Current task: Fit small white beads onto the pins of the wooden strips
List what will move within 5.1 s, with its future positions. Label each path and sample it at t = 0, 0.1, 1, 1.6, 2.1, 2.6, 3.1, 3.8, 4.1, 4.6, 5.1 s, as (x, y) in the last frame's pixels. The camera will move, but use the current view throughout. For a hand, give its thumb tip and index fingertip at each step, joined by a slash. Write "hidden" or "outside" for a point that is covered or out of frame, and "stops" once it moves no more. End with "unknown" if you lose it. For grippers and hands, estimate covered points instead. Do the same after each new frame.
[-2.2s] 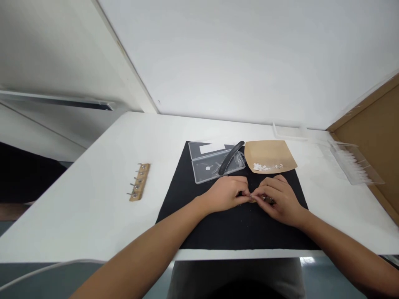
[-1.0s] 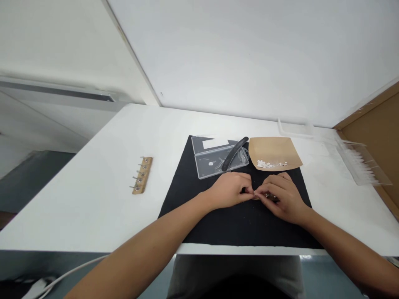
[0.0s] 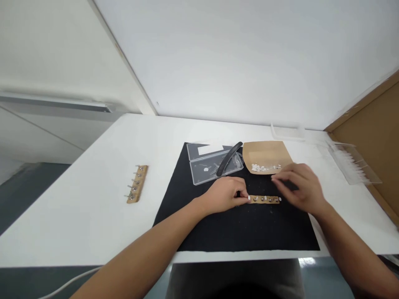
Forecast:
right hand: (276, 181)/(275, 180) (289, 170)/(289, 170) (304, 162)/(306, 161) (304, 158)/(303, 162) (302, 156)/(300, 157) (303, 156)/(303, 158) (304, 155)/(303, 157) (303, 158)/(306, 160) (310, 159)/(310, 159) (305, 162)/(304, 162) (301, 159)/(305, 161)

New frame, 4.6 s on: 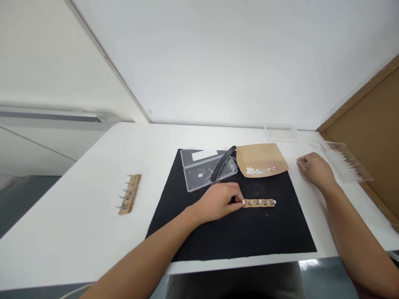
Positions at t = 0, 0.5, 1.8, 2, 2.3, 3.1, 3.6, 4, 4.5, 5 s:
right hand: (300, 163)/(300, 163) (296, 160)/(301, 162) (299, 158)/(299, 161) (299, 157)/(298, 160) (298, 158)/(299, 160) (298, 157)/(297, 160) (297, 157)/(298, 162) (299, 156)/(299, 159) (301, 157)/(301, 159) (291, 162)/(291, 164)

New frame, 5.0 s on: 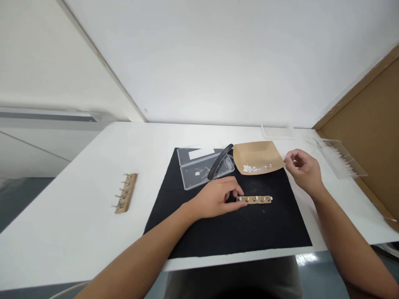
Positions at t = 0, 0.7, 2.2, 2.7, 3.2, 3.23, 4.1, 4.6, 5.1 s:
small white bead: (285, 160) (252, 190) (252, 192) (252, 192) (254, 196) (254, 196) (249, 198) stops
left hand: (245, 204)/(242, 198) (252, 199)/(253, 190) (251, 193)/(252, 193) (250, 200)/(251, 194) (250, 203)/(252, 201) (249, 202)/(252, 201) (249, 201)/(247, 202) stops
right hand: (286, 158)/(287, 161) (254, 190)/(256, 193) (254, 194)/(255, 196) (256, 192)/(257, 195) (258, 196)/(258, 197) (258, 196)/(258, 197) (255, 198)/(256, 200) stops

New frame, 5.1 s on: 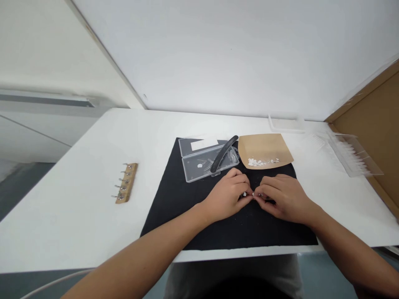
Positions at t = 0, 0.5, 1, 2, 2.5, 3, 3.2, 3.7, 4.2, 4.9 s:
right hand: (258, 195)/(259, 196) (257, 196)/(258, 197) (260, 196)/(258, 197) (304, 151)/(305, 150) (305, 152)/(304, 154) (307, 153)/(304, 155) (306, 154)/(305, 156) (307, 154)/(305, 157) (308, 155)/(305, 150) (297, 153)/(300, 151)

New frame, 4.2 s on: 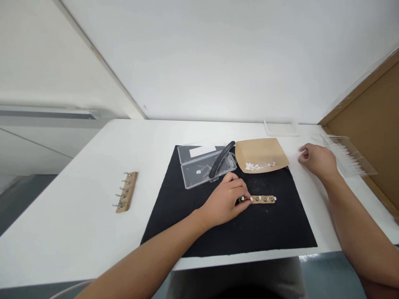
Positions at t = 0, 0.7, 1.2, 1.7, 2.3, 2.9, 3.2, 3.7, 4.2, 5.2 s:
small white bead: hidden (292, 155) (256, 188) (255, 190) (255, 191) (257, 194) (268, 196) (275, 192) (272, 197) (270, 198)
left hand: (251, 201)/(251, 201) (255, 203)/(254, 195) (256, 196)/(258, 188) (254, 193)/(255, 193) (252, 191)/(252, 194) (256, 196)/(257, 197) (259, 205)/(261, 199) (257, 205)/(258, 192) (254, 204)/(255, 198) (253, 208)/(250, 201)
right hand: (304, 157)/(301, 152) (293, 156)/(295, 154) (259, 190)/(259, 189) (259, 190)/(258, 190) (259, 194)/(256, 193) (261, 197)/(259, 198) (272, 198)/(269, 199) (281, 191)/(278, 194) (278, 197)/(276, 200) (274, 197)/(278, 202)

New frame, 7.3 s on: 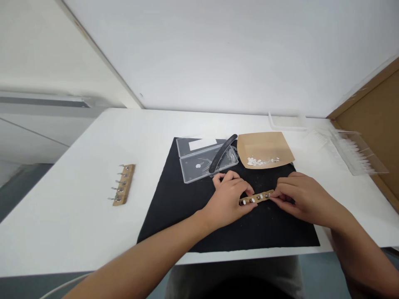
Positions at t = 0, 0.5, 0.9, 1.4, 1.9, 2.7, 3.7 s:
right hand: (275, 196)/(277, 200) (273, 197)/(274, 200) (274, 196)/(272, 196) (271, 197)/(269, 195) (272, 197)/(269, 195) (271, 196)/(273, 196) (275, 196)/(268, 197)

